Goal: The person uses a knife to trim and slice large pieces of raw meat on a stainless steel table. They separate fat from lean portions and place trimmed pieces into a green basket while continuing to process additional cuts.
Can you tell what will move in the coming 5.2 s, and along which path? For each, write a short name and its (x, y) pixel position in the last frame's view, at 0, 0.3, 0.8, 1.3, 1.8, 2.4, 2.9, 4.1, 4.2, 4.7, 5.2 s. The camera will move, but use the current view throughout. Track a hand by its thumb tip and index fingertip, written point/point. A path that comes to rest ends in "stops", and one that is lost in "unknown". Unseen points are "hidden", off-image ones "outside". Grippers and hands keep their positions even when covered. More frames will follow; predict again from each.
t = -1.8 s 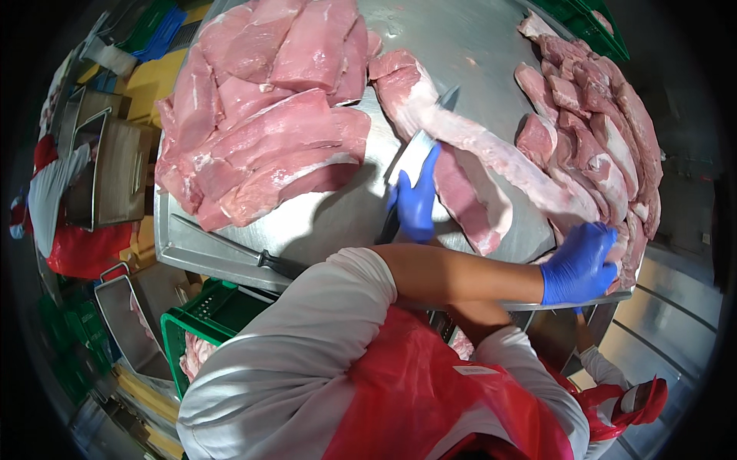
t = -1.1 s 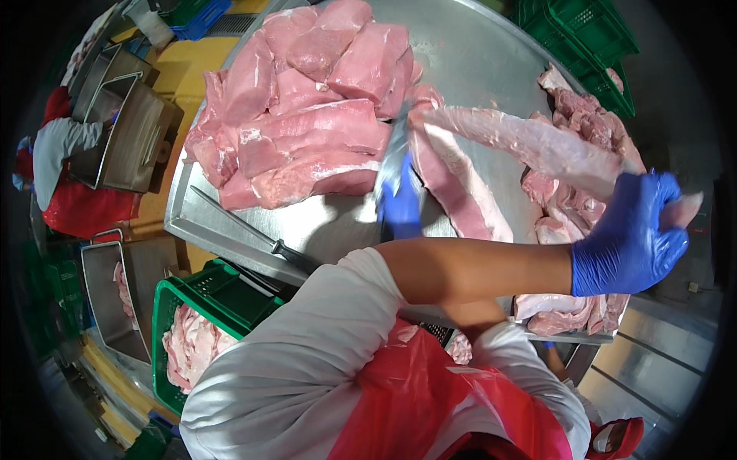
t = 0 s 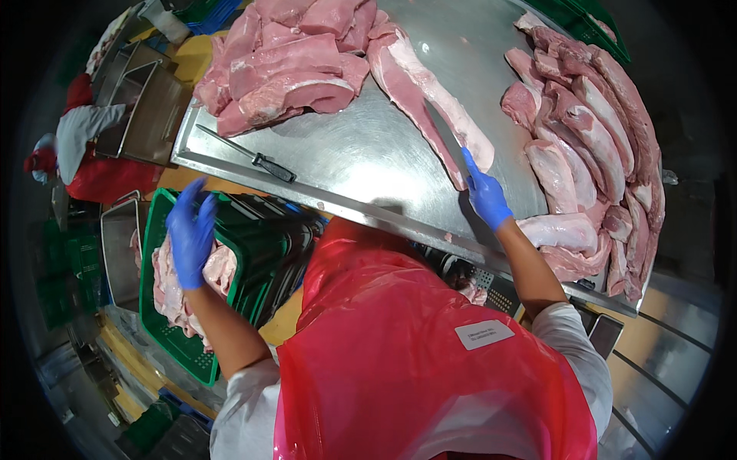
large black-handled knife: (454, 152) (456, 167) (497, 226) (477, 201) (443, 151) (426, 138) (478, 181) (403, 85) (394, 95) (360, 103) (488, 150)
thin strip of meat trimming: hidden hidden hidden hidden hidden hidden hidden (425, 83) (428, 76) (378, 15) (116, 189)
left hand: (209, 201)/(203, 180) (334, 148)/(336, 139) (430, 169)/(429, 171) (443, 161)/(435, 167) (439, 160)/(433, 168) (413, 158)/(414, 156) (438, 161)/(432, 163) (470, 120)/(463, 124) (478, 112)/(470, 118) (455, 20)/(454, 31) unknown
right hand: (470, 179)/(468, 148) (473, 188)/(463, 157) (515, 267)/(512, 233) (476, 240)/(489, 213) (455, 195)/(453, 161) (429, 174)/(434, 141) (474, 212)/(490, 183) (404, 100)/(412, 91) (397, 107)/(415, 86) (357, 119)/(370, 98) (479, 164)/(491, 152)

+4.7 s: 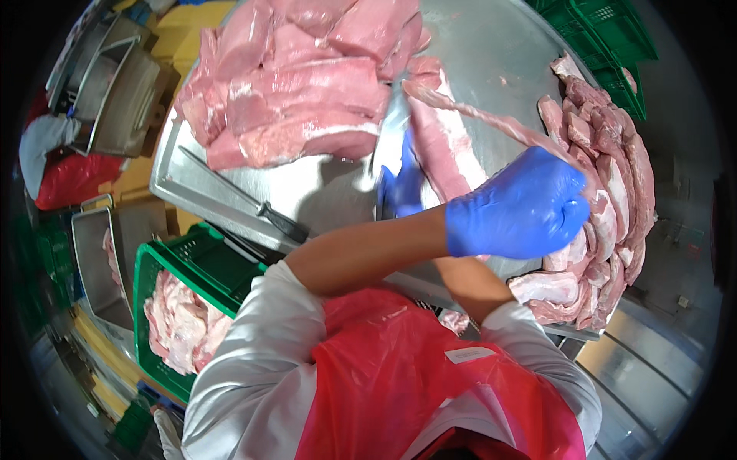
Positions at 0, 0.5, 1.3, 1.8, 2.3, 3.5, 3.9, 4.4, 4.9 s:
large black-handled knife: (390, 147) (511, 222) (520, 248) (526, 215) (494, 279) (498, 247) (501, 244) (503, 237) (507, 235)
long pork loin: (443, 144) (443, 144) (443, 144) (443, 144) (447, 168) (457, 147) (458, 146) (456, 146) (464, 152)
thin strip of meat trimming: (495, 121) (121, 331) hidden hidden hidden hidden hidden hidden hidden
right hand: (385, 167)/(401, 142) (499, 236)/(512, 222) (516, 249)/(516, 248) (523, 213)/(523, 210) (487, 285)/(499, 278) (496, 250)/(507, 247) (498, 246)/(508, 241) (502, 241)/(512, 234) (499, 241)/(517, 233)

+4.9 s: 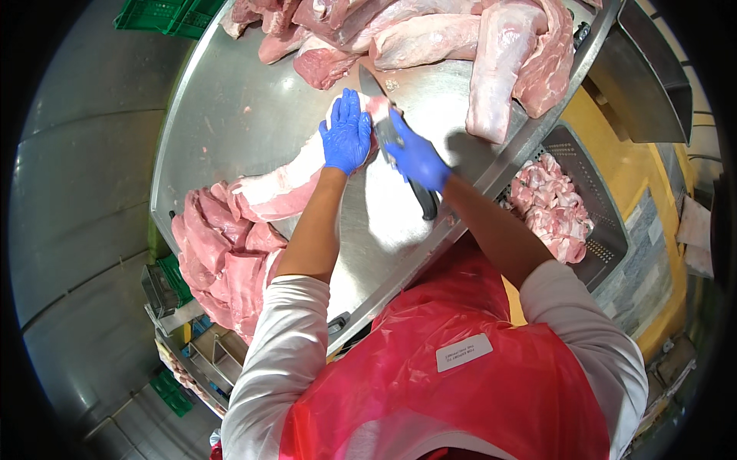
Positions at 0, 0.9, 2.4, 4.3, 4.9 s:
large black-handled knife: (389, 136) (489, 216) (402, 171) (316, 218) (293, 206)
long pork loin: (306, 170) (322, 171) (314, 186) stops
long strip of pork fat: hidden hidden (317, 163) (306, 177) (284, 175)
left hand: (367, 118)/(353, 94) (392, 127)/(374, 115) (391, 111)/(388, 110) (360, 66)/(362, 63) (303, 53)/(296, 54)
right hand: (391, 153)/(394, 115) (491, 223)/(488, 184) (400, 175)/(395, 166) (317, 230)/(316, 205) (299, 225)/(293, 191)

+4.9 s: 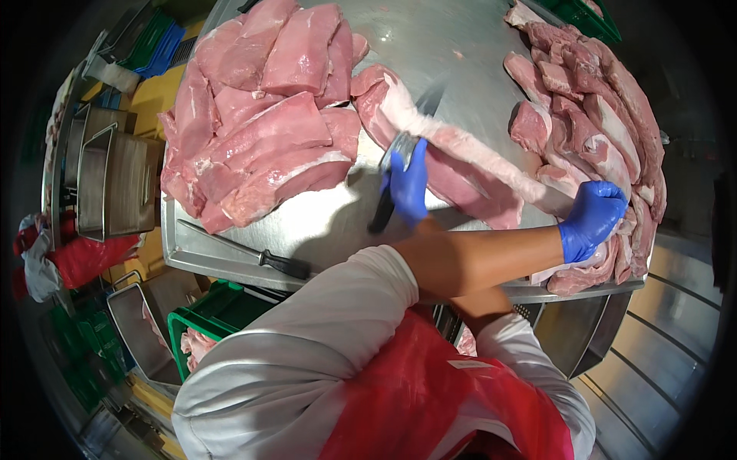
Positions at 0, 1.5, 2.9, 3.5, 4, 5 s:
large black-handled knife: (403, 149) (422, 210) (485, 148) (446, 157) (445, 210) (443, 207)
long pork loin: (438, 163) (438, 163) (437, 145) (460, 155) (457, 161) (454, 171)
long strip of pork fat: (478, 153) (126, 236) hidden hidden hidden hidden
right hand: (387, 166)/(416, 142) (421, 244)/(435, 204) (480, 153)/(487, 152) (443, 158)/(454, 132) (441, 218)/(444, 183) (444, 216)/(452, 182)

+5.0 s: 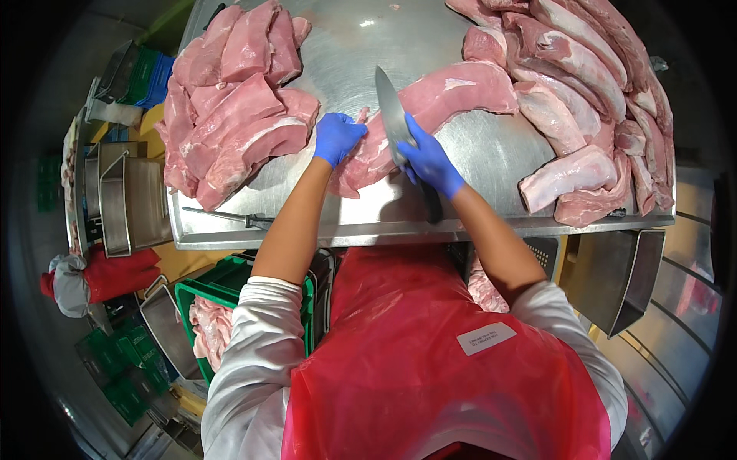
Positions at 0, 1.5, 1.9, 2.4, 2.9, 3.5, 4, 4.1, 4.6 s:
large black-handled knife: (401, 138) (428, 122) (410, 171) (407, 144) (449, 149) (407, 168) (398, 179) (411, 216) (489, 97)
long pork loin: (417, 109) (404, 119) (415, 111) stops
small scrap of sinew: hidden hidden hidden hidden hidden (386, 129) (349, 142) (306, 165) hidden
left hand: (365, 125)/(354, 135) (268, 228)/(260, 208) (345, 175)/(348, 151) (335, 172)/(337, 152) (396, 129)/(386, 122) (391, 127)/(380, 130) (334, 139)/(335, 139) (282, 173)/(282, 167) (198, 310)/(194, 304)
right hand: (400, 145)/(406, 114) (427, 131)/(439, 105) (419, 188)/(423, 155) (410, 158)/(419, 128) (452, 173)/(463, 144) (415, 187)/(418, 154) (419, 200)/(406, 169) (436, 229)/(419, 202) (487, 100)/(505, 79)

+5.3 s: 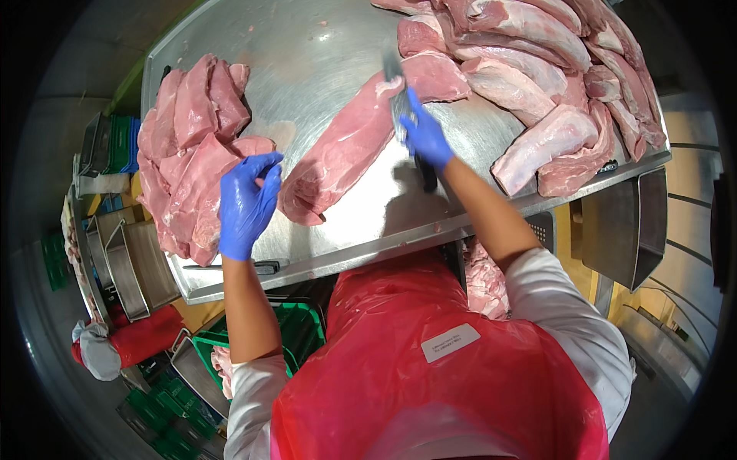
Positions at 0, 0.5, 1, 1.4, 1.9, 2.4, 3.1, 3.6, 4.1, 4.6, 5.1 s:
large black-handled knife: (403, 117) (475, 173) (429, 121) (385, 119) (499, 193) (473, 129) (340, 54) (340, 81) (335, 74) (346, 106) (340, 106)
long pork loin: (365, 124) (368, 112) (358, 123) (362, 119) (359, 131) (371, 119) (366, 138) (361, 123) (372, 124) (376, 127) (381, 128)
left hand: (274, 165)/(276, 155) (387, 130)/(393, 119) (387, 122)/(383, 113) (363, 114)/(359, 118) (209, 352)/(203, 352) (327, 180)/(304, 143) (398, 218)/(383, 204) (294, 91)/(296, 90) (310, 77)/(307, 79) (302, 95)/(301, 94) (300, 96)/(301, 98)
right hand: (405, 128)/(413, 97) (474, 198)/(489, 166) (430, 132)/(444, 101) (391, 130)/(392, 99) (496, 203)/(510, 176) (469, 140)/(467, 142) (345, 59)/(348, 60) (335, 82)/(339, 87) (329, 72)/(335, 81) (339, 101)/(349, 108) (335, 103)/(346, 111)

